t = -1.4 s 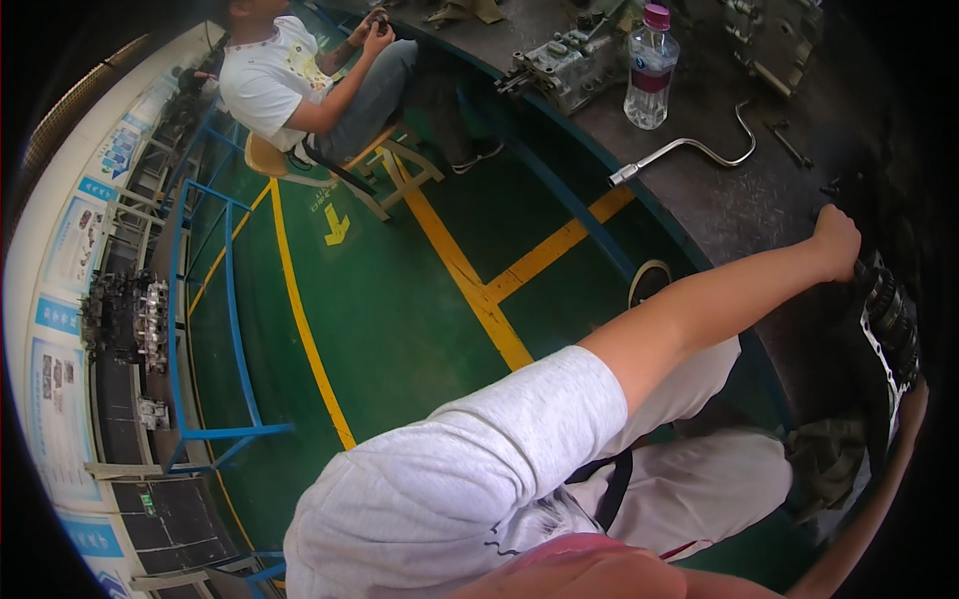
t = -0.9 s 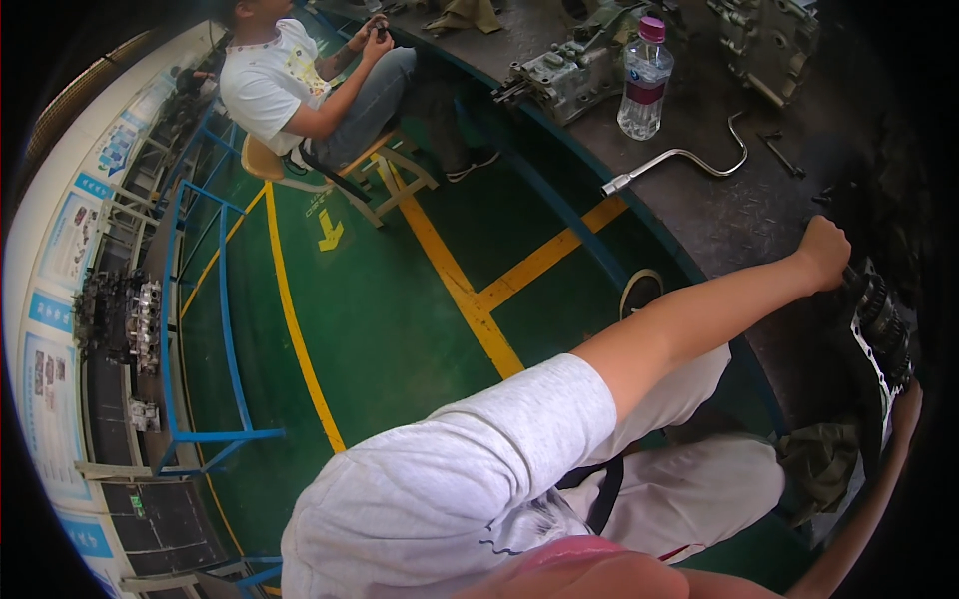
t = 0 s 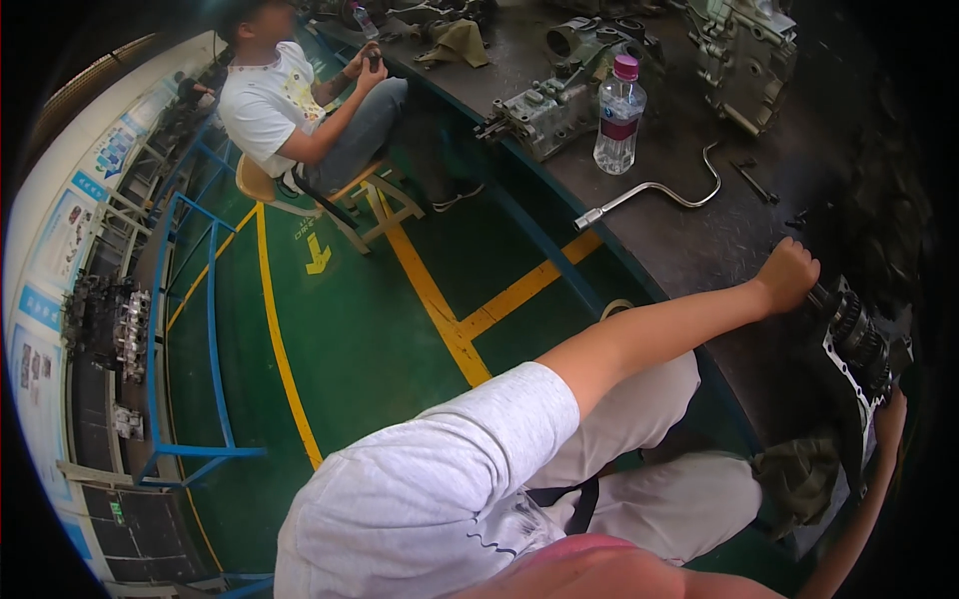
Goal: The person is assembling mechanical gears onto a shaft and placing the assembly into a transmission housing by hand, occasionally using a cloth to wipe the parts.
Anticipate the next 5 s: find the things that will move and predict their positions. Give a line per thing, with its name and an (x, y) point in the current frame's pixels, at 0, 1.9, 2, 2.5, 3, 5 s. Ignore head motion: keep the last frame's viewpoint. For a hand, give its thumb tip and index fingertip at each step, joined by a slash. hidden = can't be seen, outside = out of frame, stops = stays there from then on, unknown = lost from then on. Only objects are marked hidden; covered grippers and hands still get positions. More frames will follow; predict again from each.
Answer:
steel shaft with gears: (856, 335) (853, 339) (855, 340) (854, 339) (846, 319) (837, 290)
left hand: (804, 283)/(801, 277) (792, 294)/(791, 281) (793, 289)/(792, 277) (789, 283)/(782, 273) (795, 272)/(791, 258) (763, 225)/(769, 201)
right hand: (890, 409)/(896, 374) (882, 407)/(885, 399) (882, 405)/(885, 399) (880, 405)/(884, 400) (876, 391)/(880, 394) (867, 365)/(874, 357)

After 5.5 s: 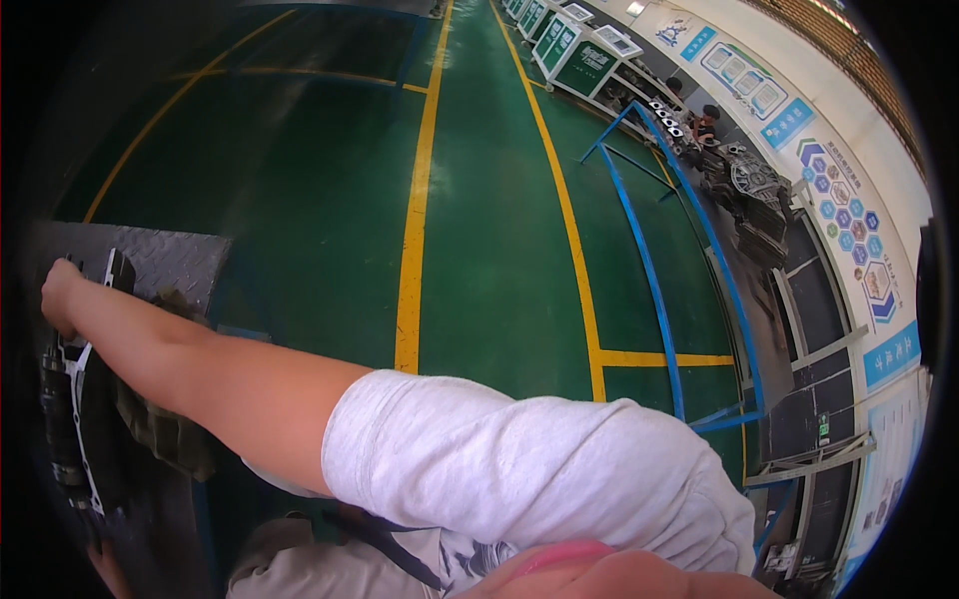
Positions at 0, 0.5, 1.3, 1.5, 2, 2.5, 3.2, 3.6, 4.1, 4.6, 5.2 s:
steel shaft with gears: (60, 425) (54, 422) (62, 377) (64, 378) (57, 398) (63, 402) (62, 414) (61, 415) (63, 417) (60, 401) (63, 418)
right hand: (66, 333)/(59, 317) (56, 340)/(48, 322) (73, 256)/(70, 255) (78, 248)/(76, 245) (66, 280)/(65, 270) (69, 292)/(70, 279) (69, 290)/(69, 283) (74, 297)/(72, 288) (71, 298)/(70, 289) (74, 286)/(74, 276) (72, 296)/(70, 290)

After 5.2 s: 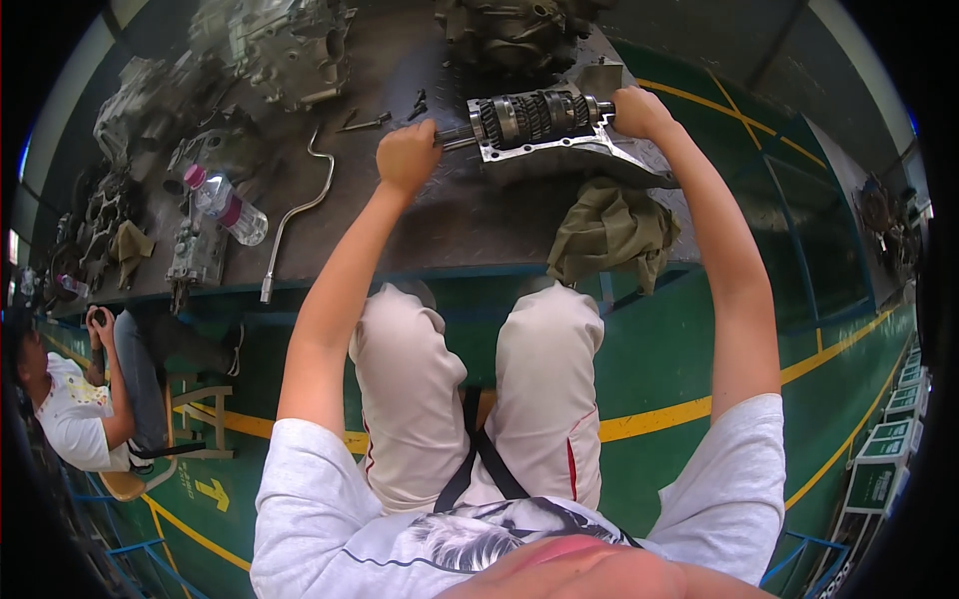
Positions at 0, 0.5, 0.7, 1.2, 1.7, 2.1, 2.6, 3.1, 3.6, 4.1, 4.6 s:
steel shaft with gears: (529, 117) (506, 115) (533, 119) (528, 115) (520, 128) (517, 127) (514, 127) (516, 127) (520, 124) (499, 130) (481, 137)
olive green cloth: (613, 231) (613, 231) (613, 231) (613, 231) (591, 247) (604, 233) (661, 166) (751, 107) (642, 88) (593, 128) (588, 135)
left hand: (433, 137)/(428, 136) (429, 147)/(418, 141) (452, 133)/(445, 128) (452, 136)/(442, 118) (451, 147)/(437, 133) (457, 146)/(444, 127) (459, 145)/(447, 126) (459, 146)/(447, 127) (463, 145)/(449, 125) (460, 146)/(448, 121) (455, 148)/(446, 125)
right hand: (623, 119)/(623, 114) (551, 123)/(533, 79) (539, 136)/(532, 111) (548, 185)/(543, 157) (594, 224)/(597, 202) (618, 214)/(622, 207) (716, 75)/(726, 73) (802, 25)/(826, 46) outside (540, 114)/(549, 93) (520, 111)/(548, 68)

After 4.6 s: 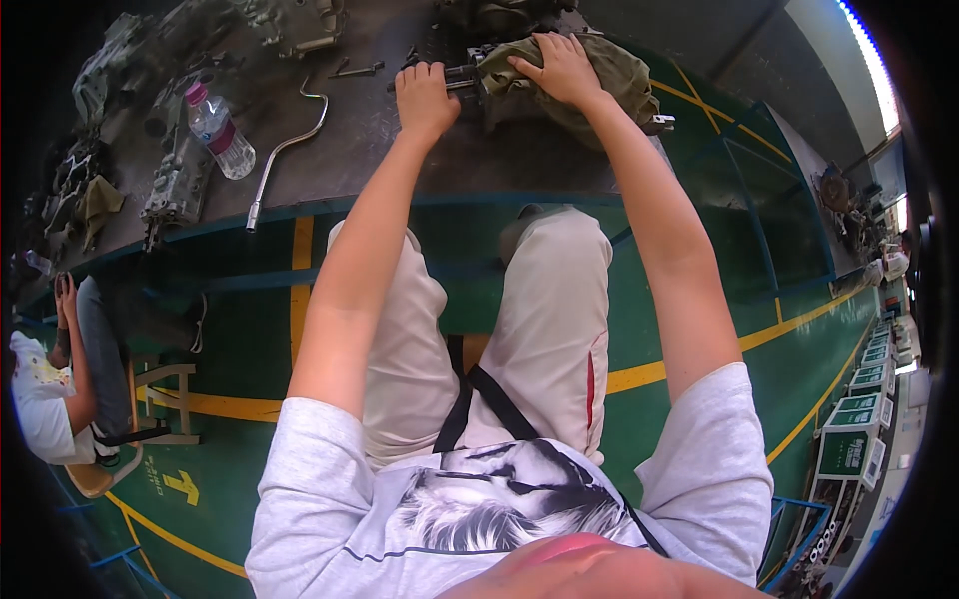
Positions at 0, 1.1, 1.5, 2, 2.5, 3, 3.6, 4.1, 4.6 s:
left hand: (448, 92)/(441, 70) (452, 86)/(440, 67) (385, 87)/(390, 83) (460, 91)/(465, 95) (471, 90)/(469, 101) (467, 89)/(464, 99) (470, 88)/(466, 102) (468, 85)/(467, 103) (474, 89)/(480, 97)

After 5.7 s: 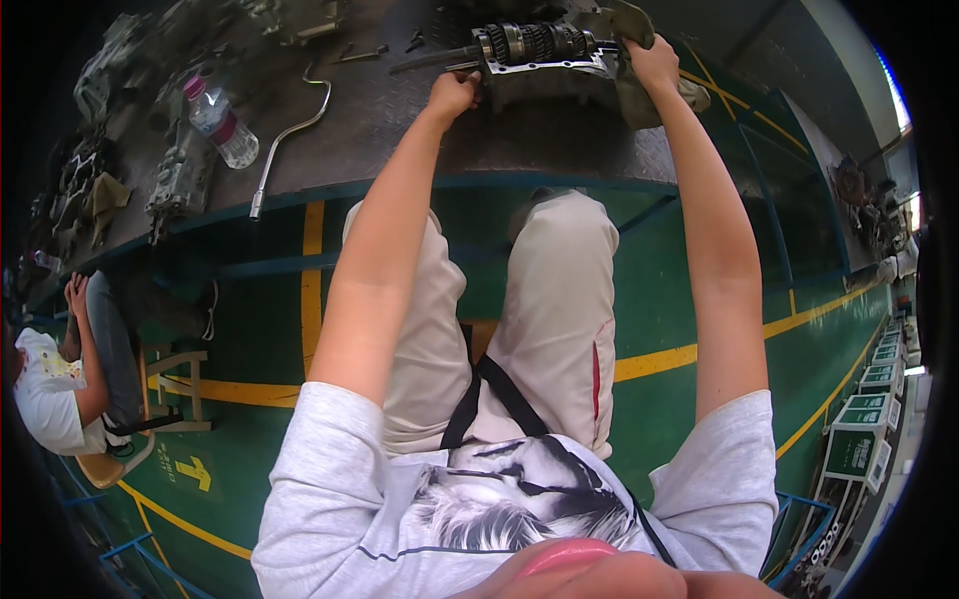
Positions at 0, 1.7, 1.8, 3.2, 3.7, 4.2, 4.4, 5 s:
steel shaft with gears: (532, 43) (532, 43) (532, 43) (528, 44) (514, 43) (469, 53) (458, 57) (458, 57)
olive green cloth: (644, 72) (638, 58) (641, 62) (650, 59) (599, 9) (549, 50) (521, 59) (532, 69)
left hand: (482, 73)/(477, 84) (486, 76)/(481, 83) (487, 76)/(481, 84) (376, 68)/(396, 56) (391, 67)/(403, 54) (375, 63)/(385, 62) (376, 43)/(377, 43) (451, 55)/(449, 63)
right hand: (624, 36)/(641, 37) (623, 41)/(638, 41) (623, 42)/(638, 42) (649, 20)/(659, 23) outside outside outside unknown

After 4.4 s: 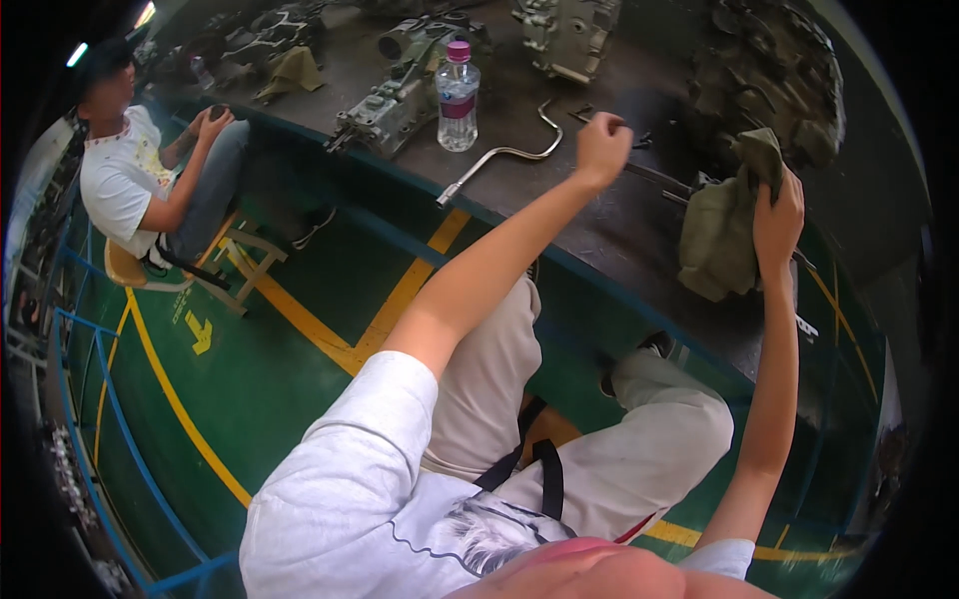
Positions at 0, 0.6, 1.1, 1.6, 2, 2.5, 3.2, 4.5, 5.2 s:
steel shaft with gears: (682, 189) (682, 189) (682, 189) (682, 189) (746, 222) (746, 223) (744, 218) stops
olive green cloth: (725, 222) (725, 234) (725, 243) (662, 279) stops
left hand: (627, 130)/(625, 128) (673, 179)/(666, 183) (682, 192)/(675, 198) (716, 145)/(706, 135) (719, 218)/(729, 182) (710, 221)/(718, 189) (715, 222)/(718, 192) (723, 197)/(695, 171) (675, 202)/(654, 181)

